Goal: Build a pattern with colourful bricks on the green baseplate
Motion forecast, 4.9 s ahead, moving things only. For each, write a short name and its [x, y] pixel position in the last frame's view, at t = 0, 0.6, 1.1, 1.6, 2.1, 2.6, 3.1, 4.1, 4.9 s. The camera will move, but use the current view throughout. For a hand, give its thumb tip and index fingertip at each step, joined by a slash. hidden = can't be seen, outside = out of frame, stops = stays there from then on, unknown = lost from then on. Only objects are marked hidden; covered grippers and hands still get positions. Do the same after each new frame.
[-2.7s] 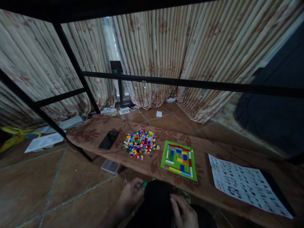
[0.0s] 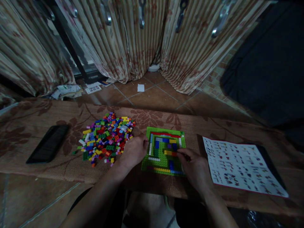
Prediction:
left hand: [146, 143]/[149, 144] [147, 142]/[148, 144] [147, 142]/[148, 144] [159, 136]/[151, 122] [160, 156]/[161, 137] [139, 150]/[136, 136] [130, 181]/[132, 183] [150, 136]/[152, 138] [145, 130]/[148, 130]
right hand: [180, 153]/[177, 152] [179, 153]/[176, 152] [180, 152]/[177, 152] [192, 140]/[195, 131] [162, 160]/[163, 141] [164, 163]/[166, 147] [197, 207]/[188, 199] [192, 151]/[185, 151] [178, 139]/[177, 137]

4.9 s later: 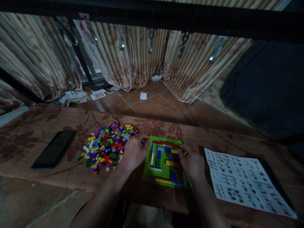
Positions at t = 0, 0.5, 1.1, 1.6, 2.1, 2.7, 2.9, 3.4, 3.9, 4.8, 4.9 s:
left hand: [148, 140]/[151, 139] [149, 143]/[151, 143] [148, 146]/[149, 146] [148, 148]/[150, 149] [148, 149]/[150, 151] [151, 149]/[153, 149] [152, 148]/[153, 148] [151, 149]/[153, 149] [149, 148]/[152, 149] [147, 153]/[148, 156] [147, 153]/[147, 156]
right hand: [180, 149]/[179, 148] [181, 149]/[179, 147] [190, 143]/[187, 140] [179, 145]/[179, 142] [180, 150]/[179, 150] [172, 163]/[169, 161] [170, 165]/[168, 163] [170, 164]/[168, 165] [170, 164]/[168, 164] [155, 170]/[155, 173] [156, 170]/[155, 173]

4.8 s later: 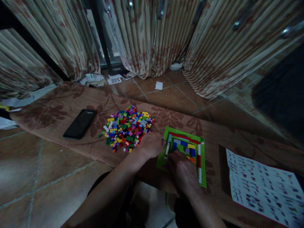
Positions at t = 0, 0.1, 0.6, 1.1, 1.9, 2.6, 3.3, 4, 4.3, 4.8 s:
left hand: [164, 141]/[163, 144] [164, 141]/[163, 144] [159, 154]/[161, 154] [159, 152]/[162, 154] [158, 153]/[162, 156] [161, 153]/[162, 151] [157, 155]/[161, 152] [160, 154]/[161, 156] [166, 157]/[161, 159] [163, 158]/[160, 160]
right hand: [169, 159]/[169, 162] [170, 159]/[169, 161] [170, 160]/[168, 163] [170, 159]/[168, 163] [171, 161]/[170, 162] [177, 160]/[174, 164] [167, 161]/[168, 169] [172, 170]/[172, 166] [168, 168]/[167, 166] [167, 168]/[165, 166]

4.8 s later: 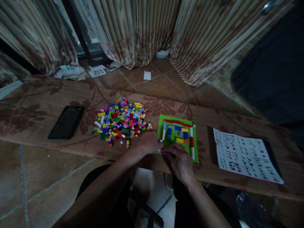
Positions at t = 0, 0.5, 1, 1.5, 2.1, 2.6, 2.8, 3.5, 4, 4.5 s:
long white brick: [161, 142] [161, 141] [160, 141] [160, 141] [162, 142] [163, 148] [163, 148] [164, 148] [164, 148] [166, 149]
left hand: [160, 144]/[157, 147] [160, 144]/[158, 145] [160, 144]/[158, 146] [159, 144]/[157, 147] [160, 144]/[159, 148] [164, 144]/[160, 151] [164, 145]/[162, 150] stops
right hand: [164, 152]/[162, 152] [163, 152]/[161, 151] [163, 152]/[160, 151] [162, 151]/[159, 151] [186, 144]/[184, 143] [184, 144]/[181, 144] [182, 145]/[179, 144] [181, 145]/[179, 144] [181, 145]/[178, 145] [178, 146]/[175, 147]

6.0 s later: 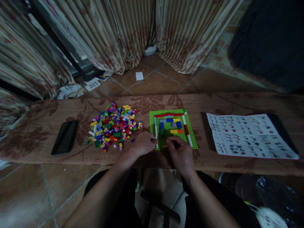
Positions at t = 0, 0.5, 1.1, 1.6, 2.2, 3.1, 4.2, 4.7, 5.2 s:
green baseplate with brick pattern: [171, 129] [171, 129] [171, 129] [171, 129] [171, 129] [172, 129] [173, 132] [171, 134] [166, 123]
long white brick: [157, 144] [157, 144] [157, 146] [157, 143] [156, 141] [173, 155] [142, 143] [142, 143] hidden
left hand: [157, 142]/[156, 148] [157, 142]/[155, 148] [155, 142]/[156, 146] [154, 141]/[154, 148] [146, 133]/[146, 137] [153, 115]/[157, 113] [150, 120]/[153, 118] [144, 126]/[147, 123] [144, 132]/[142, 132]
right hand: [168, 140]/[167, 140] [168, 138]/[167, 137] [168, 138]/[168, 136] [164, 147]/[165, 149] [159, 146]/[160, 148] [172, 162]/[173, 161] [155, 155]/[152, 156] [167, 163]/[172, 166] [183, 146]/[185, 148]

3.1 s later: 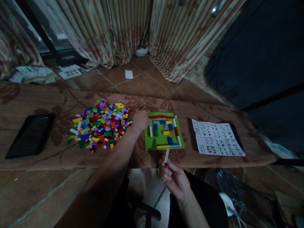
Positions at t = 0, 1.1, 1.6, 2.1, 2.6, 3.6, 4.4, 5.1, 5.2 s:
green baseplate with brick pattern: [163, 131] [164, 134] [162, 136] [158, 125] [159, 125] stops
long white brick: [167, 155] [135, 144] [135, 144] hidden hidden hidden hidden hidden hidden
small magenta brick: [166, 164] hidden hidden hidden hidden hidden [181, 129] [181, 135] [182, 135]
left hand: [147, 117]/[151, 114] [144, 121]/[146, 119] [139, 127]/[141, 124] [139, 133]/[135, 133] [141, 135]/[137, 137] [148, 127]/[144, 127] [149, 127]/[146, 130] stops
right hand: [166, 162]/[167, 161] [149, 156]/[146, 157] [158, 163]/[162, 166] [172, 147]/[174, 149] [177, 139]/[178, 141] [185, 127]/[182, 128] [177, 128]/[176, 131] [181, 137]/[180, 136] [181, 136]/[180, 135]

